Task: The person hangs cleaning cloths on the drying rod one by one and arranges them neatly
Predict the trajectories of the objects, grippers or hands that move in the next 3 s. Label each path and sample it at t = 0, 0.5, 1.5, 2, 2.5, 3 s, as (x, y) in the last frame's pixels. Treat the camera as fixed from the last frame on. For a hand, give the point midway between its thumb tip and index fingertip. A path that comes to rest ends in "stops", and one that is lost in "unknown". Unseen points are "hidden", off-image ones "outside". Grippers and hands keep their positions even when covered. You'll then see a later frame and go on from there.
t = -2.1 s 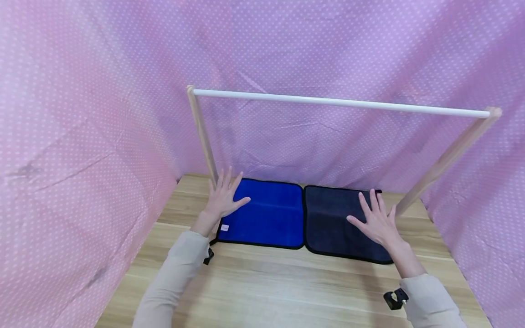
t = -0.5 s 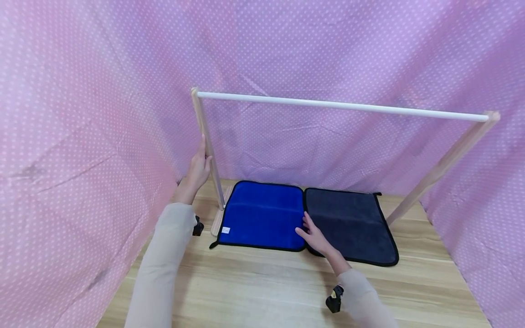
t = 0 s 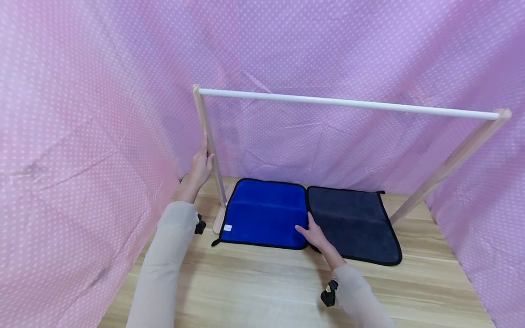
blue cleaning cloth: (267, 213) (267, 214) (263, 214) (279, 206) (300, 187) (300, 171)
right hand: (302, 220) (301, 218) (286, 193) (293, 180) (314, 160) (319, 148)

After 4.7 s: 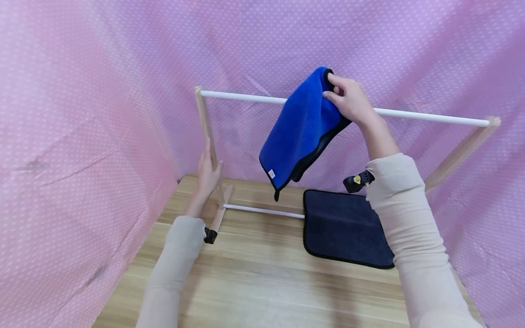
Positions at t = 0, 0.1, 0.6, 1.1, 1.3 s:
left hand: (212, 150) (216, 155) (252, 164) (259, 155) (254, 148)

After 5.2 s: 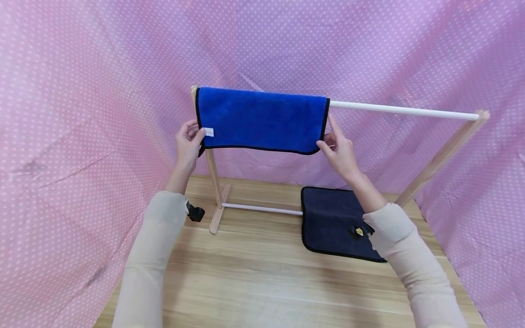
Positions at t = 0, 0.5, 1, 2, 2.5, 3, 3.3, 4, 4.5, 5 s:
left hand: (198, 125) (199, 144) (203, 162) (213, 167) (211, 165) stops
right hand: (323, 126) (324, 147) (324, 168) (324, 203) (337, 214) (357, 221) (370, 222) (381, 228) (380, 227) (376, 227)

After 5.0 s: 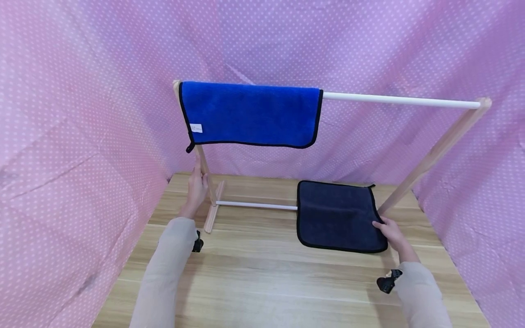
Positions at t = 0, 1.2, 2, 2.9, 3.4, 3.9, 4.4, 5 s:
dark grey cleaning cloth: (340, 216) (349, 196) (365, 172) (394, 121) (390, 124) stops
left hand: (198, 163) (198, 164) (198, 165) (197, 165) (198, 164) (200, 167) (222, 170) (299, 176)
right hand: (374, 222) (372, 173) (392, 143) (434, 79) (430, 73) stops

